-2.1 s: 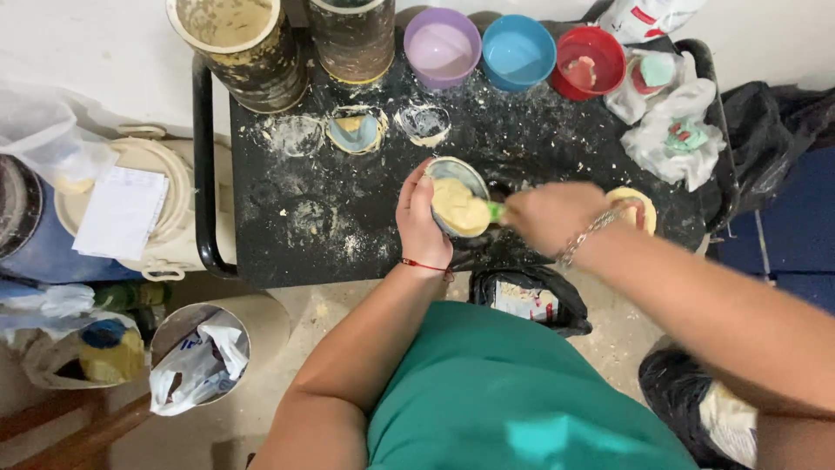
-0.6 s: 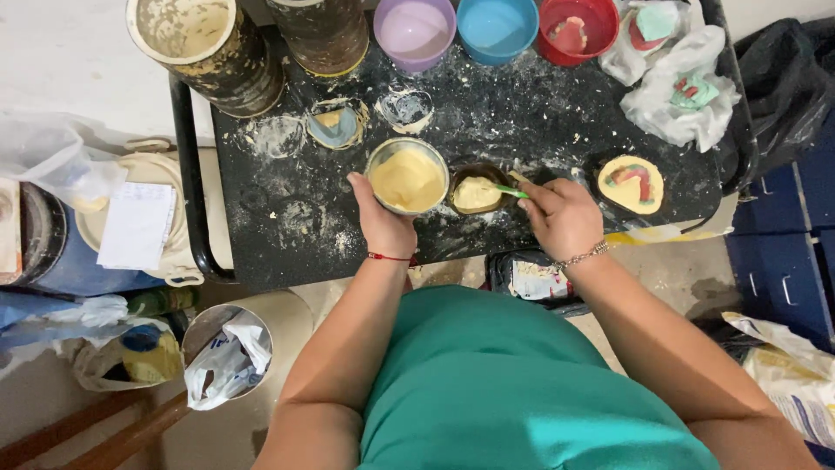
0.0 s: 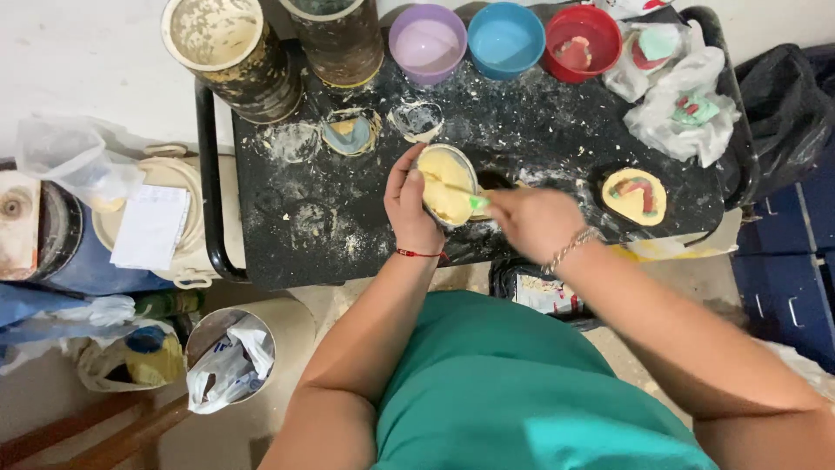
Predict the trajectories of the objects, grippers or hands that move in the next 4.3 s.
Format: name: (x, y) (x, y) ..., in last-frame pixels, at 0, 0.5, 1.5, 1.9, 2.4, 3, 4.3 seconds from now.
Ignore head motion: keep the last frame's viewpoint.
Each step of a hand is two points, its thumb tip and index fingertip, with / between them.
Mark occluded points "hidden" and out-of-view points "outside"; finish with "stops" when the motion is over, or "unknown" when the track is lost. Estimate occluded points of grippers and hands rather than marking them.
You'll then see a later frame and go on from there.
small grey mixing bowl: (445, 184) (439, 170) (461, 183) (454, 180) (412, 168) (395, 177) (434, 185)
green plastic spatula: (479, 201) (492, 202) (477, 194) (481, 205) (513, 189) (517, 194) (530, 198)
left hand: (419, 172)/(420, 149) (391, 162)/(416, 142) (423, 162)/(441, 146) (437, 173)/(430, 148) (370, 161)/(383, 151) (340, 174)/(360, 154) (397, 163)/(422, 154)
right hand: (485, 212)/(485, 199) (504, 210)/(498, 211) (499, 200)/(489, 192) (485, 218)/(485, 212) (521, 195)/(512, 190) (527, 199)/(515, 193) (557, 205)/(545, 196)

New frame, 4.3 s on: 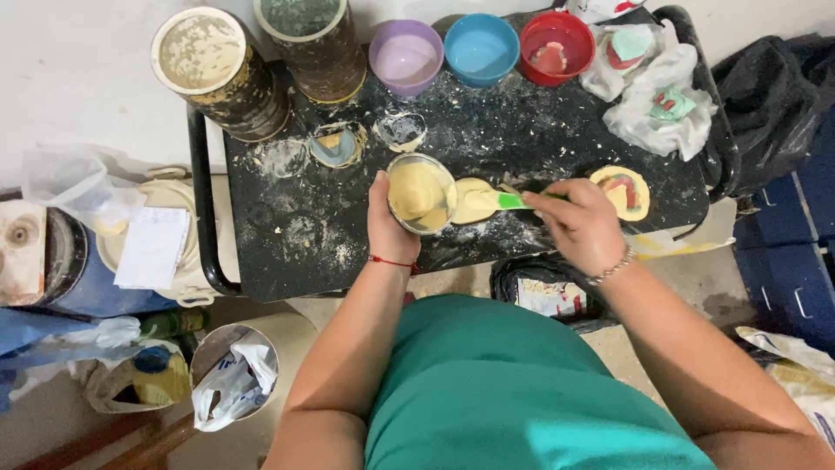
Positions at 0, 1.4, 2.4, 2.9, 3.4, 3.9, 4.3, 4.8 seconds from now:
small grey mixing bowl: (420, 193) (428, 191) (424, 191) (414, 192) (420, 201) (401, 197) (359, 205) (337, 193)
green plastic spatula: (513, 201) (454, 229) (460, 192) (506, 186) (464, 204) (439, 209) (424, 208) (332, 168)
left hand: (382, 174)/(407, 164) (415, 180)/(413, 155) (389, 170)/(404, 160) (387, 175)/(390, 161) (414, 189)/(404, 166) (358, 184)/(380, 170) (321, 206)/(331, 187) (331, 216)/(320, 202)
right hand: (539, 207)/(526, 199) (472, 250)/(467, 238) (486, 198)/(470, 182) (532, 195)/(523, 181) (486, 216)/(471, 199) (473, 213)/(450, 205) (441, 226)/(434, 228) (355, 176)/(346, 161)

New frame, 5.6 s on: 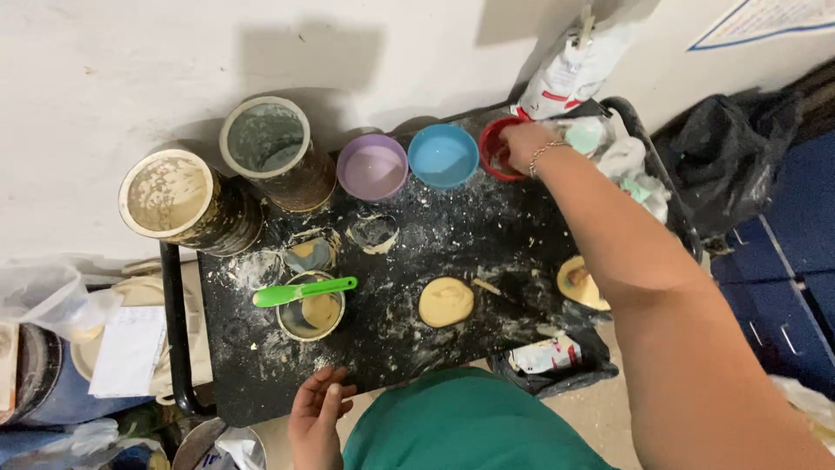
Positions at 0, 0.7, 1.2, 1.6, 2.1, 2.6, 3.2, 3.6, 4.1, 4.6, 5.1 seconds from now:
green and pink dental model: (513, 146) (526, 124) (522, 135) (704, 287) outside outside (468, 314) (449, 300) (442, 303) stops
left hand: (333, 384)/(330, 370) (339, 404)/(339, 391) (327, 443)/(327, 427) outside/(304, 449) outside outside (398, 461)/(398, 443) (388, 430)/(387, 415) (416, 337)/(412, 319) (420, 332)/(429, 306) (414, 333)/(428, 305)
right hand: (516, 155)/(506, 138) (540, 129)/(532, 113) (522, 135)/(533, 120) (702, 280)/(718, 280) outside outside (467, 308)/(466, 292) (447, 293)/(447, 283) (468, 294)/(467, 284) (466, 301)/(455, 292) (466, 301)/(455, 291)

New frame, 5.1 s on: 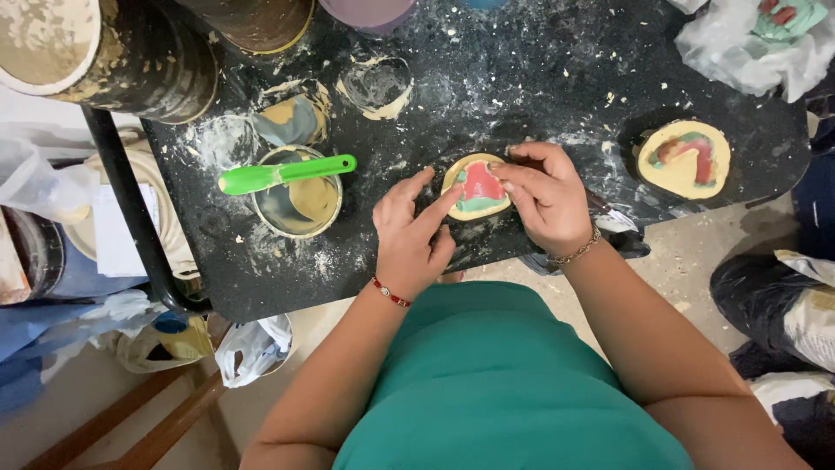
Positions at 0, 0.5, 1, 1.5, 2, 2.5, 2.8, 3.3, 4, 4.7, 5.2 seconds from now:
dental flask with yellow plaster: (478, 187) (481, 189) (451, 200) stops
green and pink dental model: (479, 185) (480, 186) (450, 198) stops
thin plaster knife: (603, 206) (603, 206) (603, 206) (603, 206) (603, 206) (603, 206) (603, 206) (603, 206) (554, 180) (514, 190) (512, 216)
left hand: (439, 222)/(460, 188) (489, 273)/(421, 195) (469, 248)/(407, 172) (418, 232)/(411, 157) (421, 247)/(441, 221) (410, 250)/(439, 225) (407, 250)/(438, 225) (413, 251)/(437, 223) (418, 248)/(441, 221) (422, 251)/(451, 230) (422, 249)/(454, 230)
right hand: (512, 182)/(496, 168) (546, 173)/(537, 139) (520, 157)/(513, 124) (517, 189)/(514, 157) (471, 209)/(481, 183) (467, 212)/(473, 188) (467, 213)/(473, 189) (471, 213)/(473, 195) (572, 191)/(571, 164) (520, 185)/(516, 176) (523, 208)/(515, 203)

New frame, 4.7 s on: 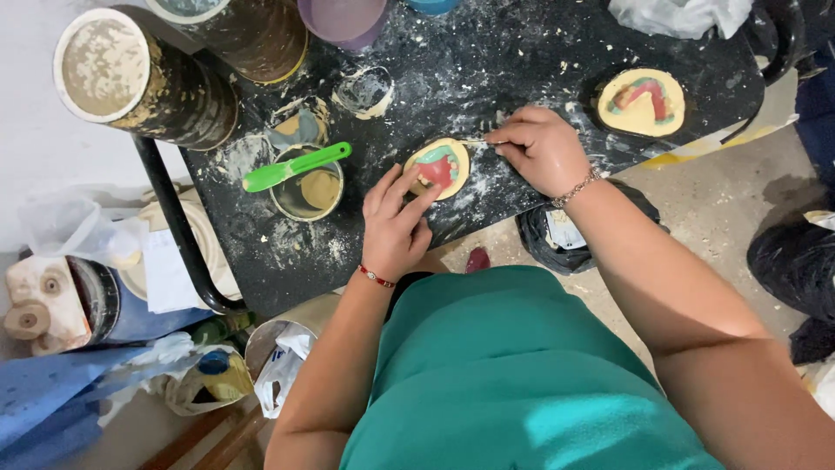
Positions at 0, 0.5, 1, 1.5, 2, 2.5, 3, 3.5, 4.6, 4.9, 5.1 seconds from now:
small grey mixing bowl: (307, 184) (307, 184) (307, 184) (318, 184) (310, 188) (298, 191) (298, 191) (298, 191) (298, 188) (290, 191) (290, 191)
dental flask with yellow plaster: (437, 168) (437, 168) (437, 168) (437, 168) (437, 168) (437, 168) (432, 172) (441, 170) (418, 175) stops
thin plaster knife: (488, 142) (489, 163) (494, 193) (331, 195) (336, 192) (454, 139) (479, 160) (483, 188) (408, 170) (384, 165) (532, 146)
left hand: (420, 216)/(440, 188) (419, 214)/(442, 187) (417, 224)/(427, 187) (347, 189)/(290, 130) (348, 194)/(295, 123) (351, 200)/(294, 126) (423, 208)/(417, 131) (444, 204)/(426, 131) (337, 192)/(287, 120) (347, 204)/(297, 126) (397, 238)/(375, 169)
right hand: (499, 147)/(493, 138) (504, 165)/(496, 161) (515, 194)/(504, 189) (360, 196)/(356, 194) (352, 192)/(359, 186) (468, 151)/(474, 133) (493, 175)/(490, 162) (492, 205)/(493, 193) (347, 193)/(347, 194) (400, 178)/(408, 170) (533, 165)/(524, 169)

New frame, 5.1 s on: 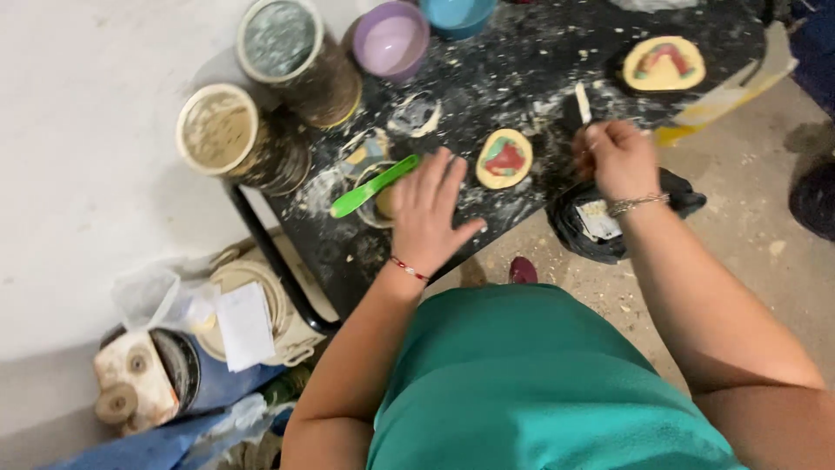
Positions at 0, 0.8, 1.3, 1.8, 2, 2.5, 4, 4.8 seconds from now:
thin plaster knife: (586, 117) (545, 138) (536, 155) (544, 182) (541, 193) (435, 200) (550, 178) (432, 195)
left hand: (483, 225)/(463, 160) (520, 246)/(474, 171) (505, 248)/(463, 186) (498, 254)/(459, 191) (495, 255)/(457, 191) (434, 225)/(382, 154) (512, 192)/(494, 129) (431, 217)/(376, 148)
right hand: (590, 133)/(582, 141) (555, 147)/(553, 136) (548, 161)/(546, 154) (552, 189)/(549, 181) (548, 198)/(546, 191) (449, 204)/(442, 196) (562, 192)/(559, 180) (445, 203)/(437, 190)

